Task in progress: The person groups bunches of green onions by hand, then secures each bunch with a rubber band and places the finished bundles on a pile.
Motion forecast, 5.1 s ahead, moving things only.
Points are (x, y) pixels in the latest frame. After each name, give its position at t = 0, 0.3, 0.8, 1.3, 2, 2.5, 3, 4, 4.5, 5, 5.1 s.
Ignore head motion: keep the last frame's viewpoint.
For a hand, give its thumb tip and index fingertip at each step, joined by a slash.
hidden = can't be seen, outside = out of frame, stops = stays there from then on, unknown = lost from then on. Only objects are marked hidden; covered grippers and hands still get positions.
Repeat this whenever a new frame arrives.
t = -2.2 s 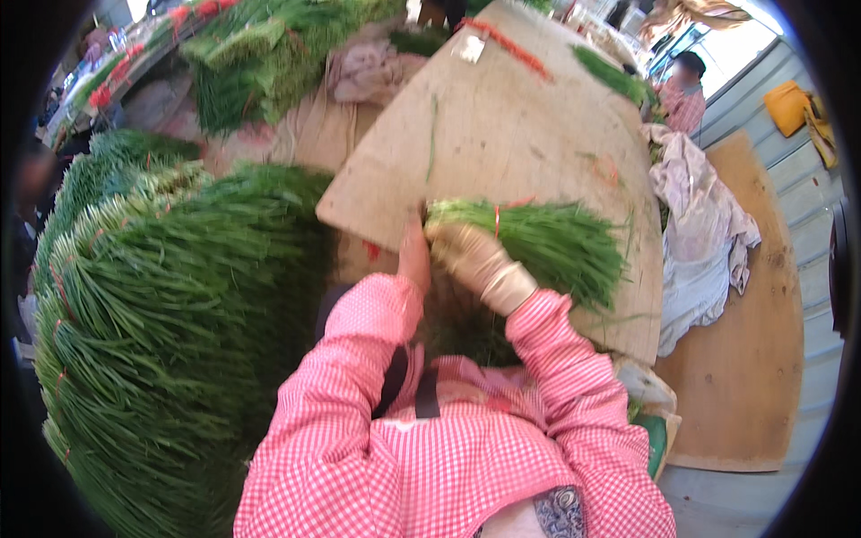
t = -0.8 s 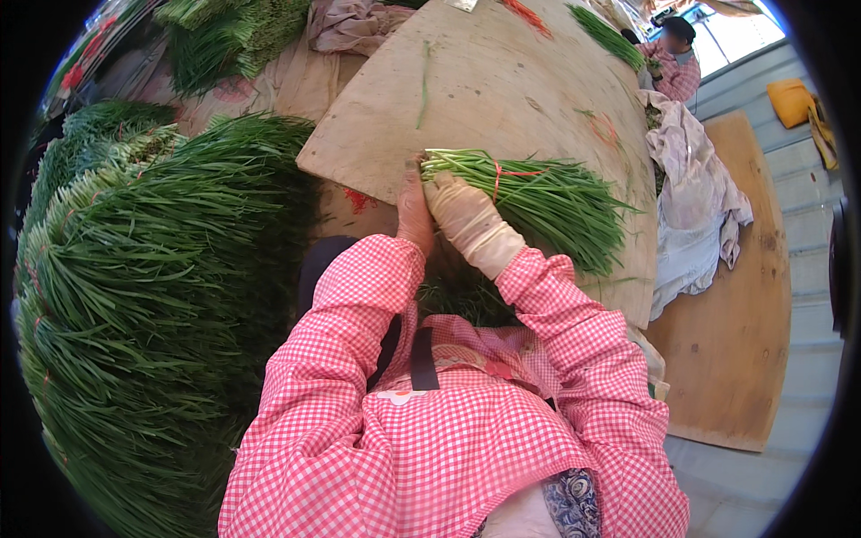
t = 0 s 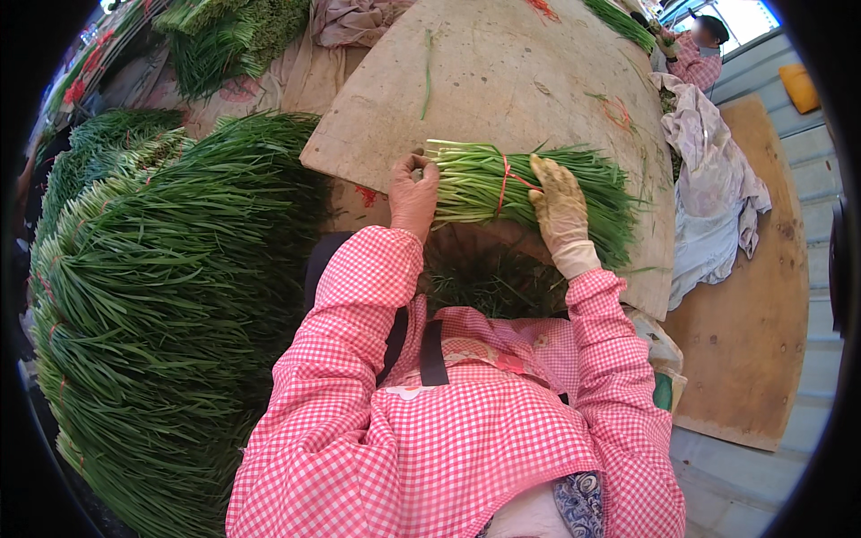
left hand: (429, 168)/(427, 165) (427, 147)/(428, 147) (445, 154)/(447, 155) (431, 183)/(425, 172) (444, 207)/(434, 190) (440, 206)/(424, 180) (444, 203)/(431, 174) (424, 191)/(414, 181) (439, 193)/(439, 185) stops
right hand: (531, 191)/(535, 159) (544, 209)/(555, 177) (542, 212)/(554, 180) (541, 207)/(553, 177) (463, 186)/(463, 177) (460, 188)/(458, 173) (435, 188)/(431, 177) (547, 198)/(548, 188) (524, 263)/(523, 254) (507, 270)/(504, 264) (504, 269)/(502, 264)

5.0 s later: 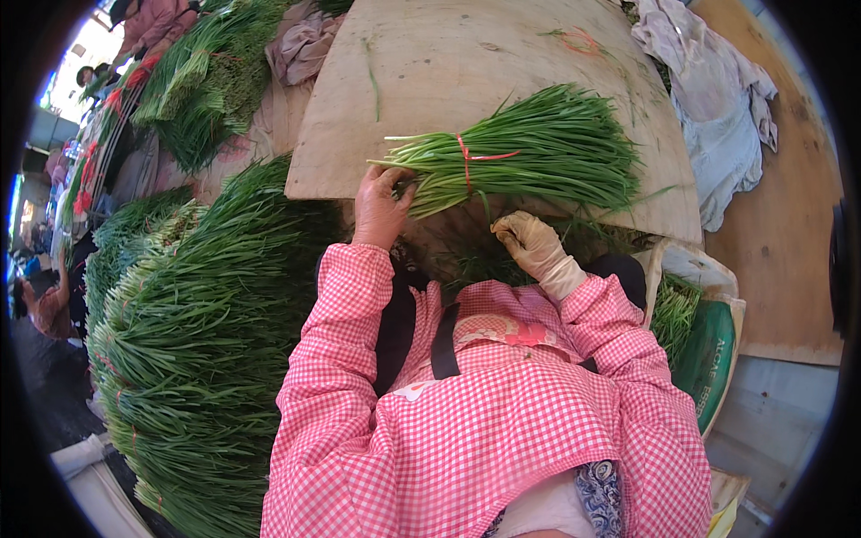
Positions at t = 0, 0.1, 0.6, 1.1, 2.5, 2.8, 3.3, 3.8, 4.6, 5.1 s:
bunch of green onions tied with a red band: (500, 159) (501, 159) (497, 157) (504, 149) (504, 153) (505, 151) (498, 156) (503, 156) (514, 165) (518, 161)
single loose green onion leaf: (486, 206) (486, 207) (533, 235) (531, 232) hidden hidden hidden hidden hidden hidden
left hand: (410, 186)/(407, 173) (409, 188)/(408, 174) (388, 188)/(382, 186) (455, 188)/(435, 120) (448, 192)/(437, 125) (455, 197)/(442, 136) (455, 196)/(449, 140) (451, 189)/(417, 130) (432, 190)/(418, 181) (420, 175)/(423, 175)
right hand: (504, 234)/(499, 230) (501, 234)/(497, 230) (500, 246)/(498, 239) (488, 224)/(472, 192) (546, 302)/(542, 292) (499, 200)/(500, 179) (474, 171)/(468, 174) (527, 141)/(532, 160) (542, 179)/(540, 201) (540, 177)/(537, 198)

